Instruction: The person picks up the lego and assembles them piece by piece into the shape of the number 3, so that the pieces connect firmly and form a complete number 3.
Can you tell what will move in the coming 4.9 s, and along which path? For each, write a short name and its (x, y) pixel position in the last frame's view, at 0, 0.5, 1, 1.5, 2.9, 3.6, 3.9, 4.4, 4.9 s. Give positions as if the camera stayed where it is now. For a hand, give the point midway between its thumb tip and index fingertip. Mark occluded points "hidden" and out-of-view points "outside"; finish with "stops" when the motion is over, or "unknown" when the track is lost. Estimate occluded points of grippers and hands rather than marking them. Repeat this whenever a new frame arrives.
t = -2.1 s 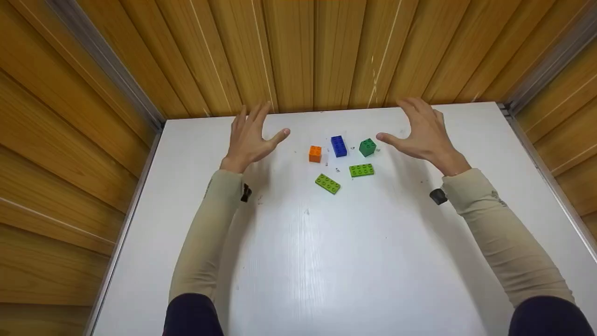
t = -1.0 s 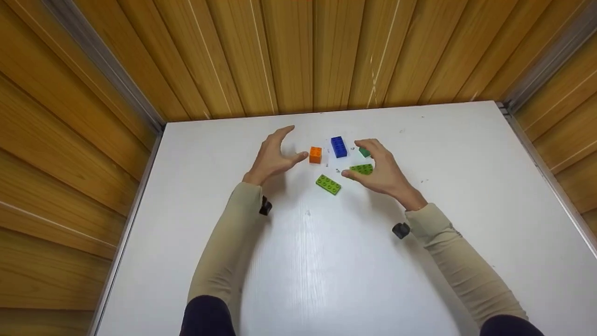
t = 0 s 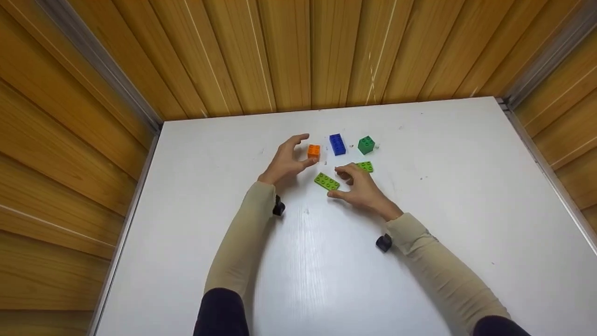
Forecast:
orange square lego brick: (313, 152) (313, 152) (314, 152) (314, 152) (321, 162) (329, 171) (332, 175) (333, 178) (334, 181)
left hand: (318, 150) (320, 153) (319, 154) (318, 154) (328, 166) (336, 174) (340, 179) (340, 183) (342, 186)

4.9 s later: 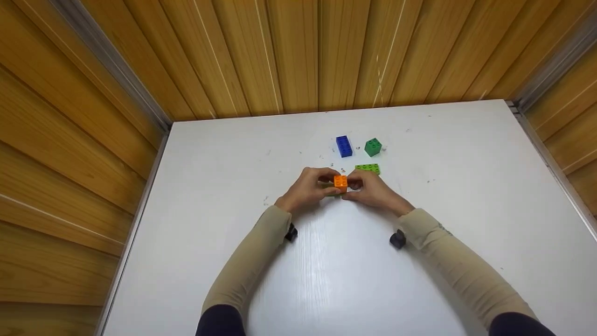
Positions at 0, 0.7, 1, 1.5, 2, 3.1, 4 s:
left hand: (349, 188) (349, 188) (349, 188) (349, 189) (349, 188) (349, 191) (336, 193)

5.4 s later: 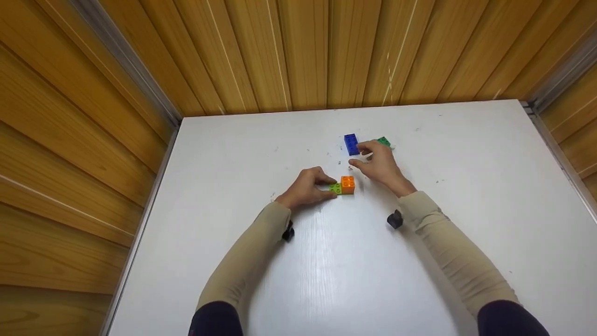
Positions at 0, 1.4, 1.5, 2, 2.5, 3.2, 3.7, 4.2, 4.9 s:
blue rectangular lego brick: (352, 145) (349, 145) (350, 145) (350, 141) (356, 138) (356, 141) (354, 147) (355, 154) (348, 166)
right hand: (358, 157) (358, 152) (357, 152) (358, 147) (365, 143) (366, 146) (365, 152) (365, 158) (359, 171)

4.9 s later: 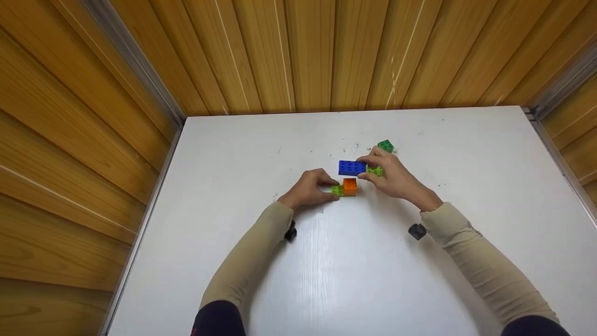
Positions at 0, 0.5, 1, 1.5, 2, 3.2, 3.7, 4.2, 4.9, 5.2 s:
blue rectangular lego brick: (352, 168) (349, 174) (347, 178) stops
right hand: (362, 173) (358, 178) (356, 181) stops

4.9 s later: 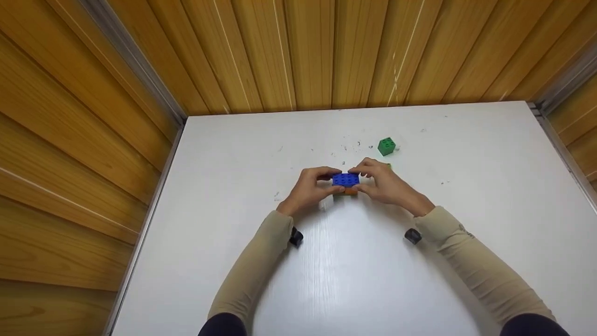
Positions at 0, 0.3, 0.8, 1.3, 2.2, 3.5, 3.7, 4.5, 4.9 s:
dark green square lego brick: (386, 147) (386, 147) (386, 147) (386, 147) (387, 146) (386, 142) (384, 140) (374, 139) (366, 148)
right hand: (356, 183) (357, 183) (365, 169) (380, 150) (389, 146) (389, 144) (388, 142) (377, 143) (369, 152)

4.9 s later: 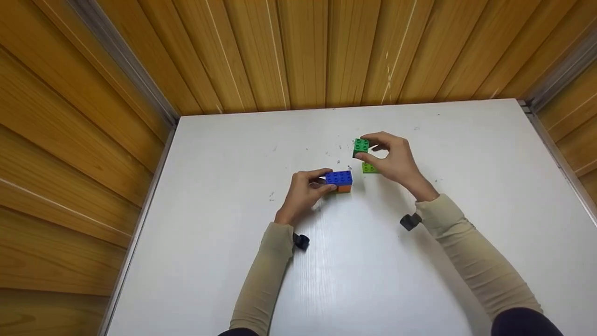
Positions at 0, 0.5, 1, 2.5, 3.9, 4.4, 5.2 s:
dark green square lego brick: (361, 147) (352, 158) (348, 164) (346, 170) stops
right hand: (363, 150) (355, 162) (351, 169) (348, 174) (364, 171) (383, 167) (384, 169)

